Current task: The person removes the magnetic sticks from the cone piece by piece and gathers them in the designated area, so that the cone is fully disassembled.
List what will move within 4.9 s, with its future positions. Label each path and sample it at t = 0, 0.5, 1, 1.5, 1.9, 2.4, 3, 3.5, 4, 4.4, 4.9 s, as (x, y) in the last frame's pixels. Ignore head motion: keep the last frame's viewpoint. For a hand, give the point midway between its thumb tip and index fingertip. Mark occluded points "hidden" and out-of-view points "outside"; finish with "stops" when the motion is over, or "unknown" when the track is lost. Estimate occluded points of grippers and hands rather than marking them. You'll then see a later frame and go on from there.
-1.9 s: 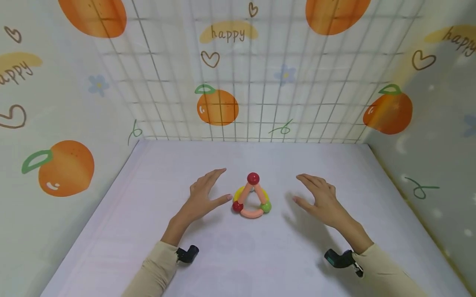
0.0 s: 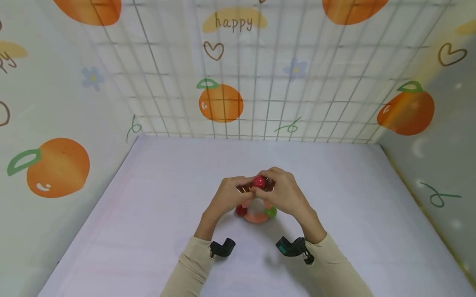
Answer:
red magnetic ball: (259, 181) (277, 170) (295, 166) (292, 175) (291, 178) stops
straight pink magnetic stick: (265, 199) (265, 199) (265, 199) (265, 199) (265, 199) (265, 199) (263, 198) (263, 197) (276, 200) (288, 203) (295, 210)
right hand: (253, 186) (272, 170) (291, 166) (289, 176) (289, 179) (281, 172) (257, 193) (257, 193) (275, 198) (292, 201) (303, 212)

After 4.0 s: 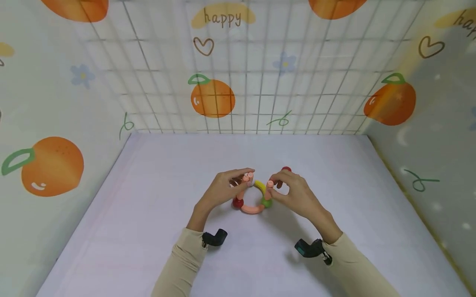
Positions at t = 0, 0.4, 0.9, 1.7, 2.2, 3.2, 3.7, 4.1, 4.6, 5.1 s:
straight pink magnetic stick: (269, 191) (281, 193) (287, 200) (278, 202) stops
straight pink magnetic stick: (242, 189) (242, 190) (242, 190) (239, 188) (235, 186) (216, 198) (216, 203) stops
left hand: (250, 178) (251, 178) (250, 178) (245, 179) (237, 182) (208, 195) (206, 201) (215, 193) (242, 180) (248, 180)
right hand: (267, 189) (284, 191) (295, 201) (281, 199) (264, 199) (263, 201) (263, 200) (263, 201) (256, 181) (246, 180)

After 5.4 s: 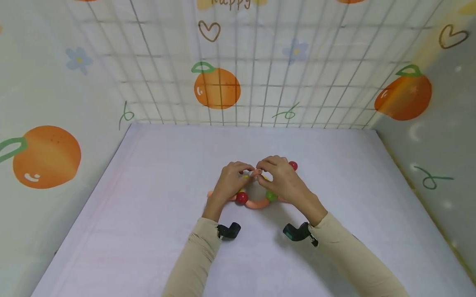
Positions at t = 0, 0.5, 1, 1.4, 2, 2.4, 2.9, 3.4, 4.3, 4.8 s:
straight pink magnetic stick: (283, 200) (283, 200) (283, 200) (283, 200) (283, 200) (283, 200) (294, 201) (278, 203) (302, 187) (298, 182)
straight pink magnetic stick: (222, 196) (222, 196) (222, 196) (222, 196) (222, 196) (222, 196) (222, 196) (207, 197) stops
straight pink magnetic stick: (256, 173) (275, 156) (293, 170) (294, 173) stops
ring of curved magnetic sticks and balls: (255, 192) (255, 192) (255, 191) (255, 191) (255, 191) (257, 191) (256, 192) (243, 191) (240, 191) (239, 191)
left hand: (254, 174) (252, 174) (252, 174) (252, 174) (252, 174) (263, 179) (270, 196) (258, 199) (254, 197) (253, 197)
right hand: (255, 175) (280, 156) (297, 168) (303, 171) (306, 175) (301, 190) (297, 202) (287, 205) (308, 190) (305, 185)

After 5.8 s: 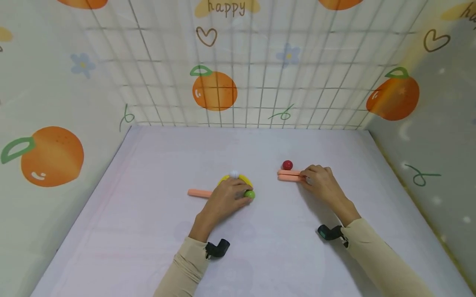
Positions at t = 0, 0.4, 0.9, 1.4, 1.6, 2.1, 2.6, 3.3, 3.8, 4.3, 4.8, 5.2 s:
red magnetic ball: (234, 187) (234, 187) (234, 187) (223, 193) (228, 196) (238, 197) (248, 197) (250, 192) (251, 188) (242, 190) stops
straight pink magnetic stick: (201, 193) (201, 193) (201, 193) (206, 199) (207, 207) (222, 216) (246, 221) (258, 214) (266, 204) (261, 193) (262, 193) (263, 196)
ring of curved magnetic sticks and balls: (236, 189) (237, 190) (235, 191) (234, 190) (234, 189) (234, 188) (235, 191) (234, 193) (235, 193) (232, 206) stops
left hand: (251, 195) (247, 191) (233, 174) (229, 176) (226, 177) (220, 179) (222, 191) (223, 201) (227, 205) (236, 204) (245, 191) (244, 191)
right hand: (300, 180) (298, 182) (286, 191) (286, 196) (285, 197) (282, 201) (278, 203) (277, 205) (273, 203) (270, 201) (269, 195) (270, 202)

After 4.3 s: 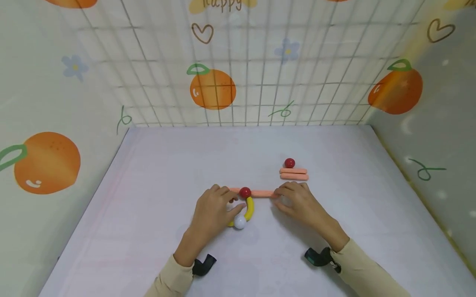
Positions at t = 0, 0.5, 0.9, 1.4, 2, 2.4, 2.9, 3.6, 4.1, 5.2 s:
straight pink magnetic stick: (265, 194) (265, 194) (266, 198) (287, 187) (296, 181) stops
left hand: (238, 205) (247, 191) (246, 192) (245, 191) (245, 192) (245, 192) (245, 191) (247, 191) (245, 198) (246, 199)
right hand: (273, 201) (271, 195) (273, 201) (293, 191) (301, 185) (300, 183) (301, 183) (292, 186) (270, 194) (253, 197)

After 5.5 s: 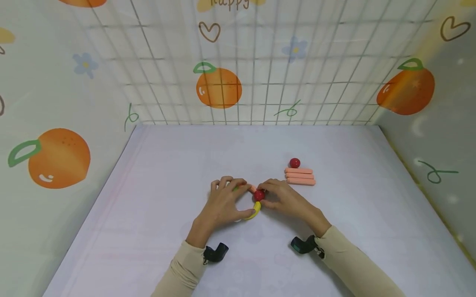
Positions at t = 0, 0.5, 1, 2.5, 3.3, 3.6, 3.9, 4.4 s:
red magnetic ball: (259, 195) (265, 192) (279, 189) (305, 161) stops
left hand: (252, 198) (251, 198) (252, 200) (252, 201) (250, 199) (238, 201) (239, 214) (238, 216)
right hand: (257, 197) (264, 194) (278, 191) (304, 161) (299, 166) (282, 187) (265, 203) (252, 213)

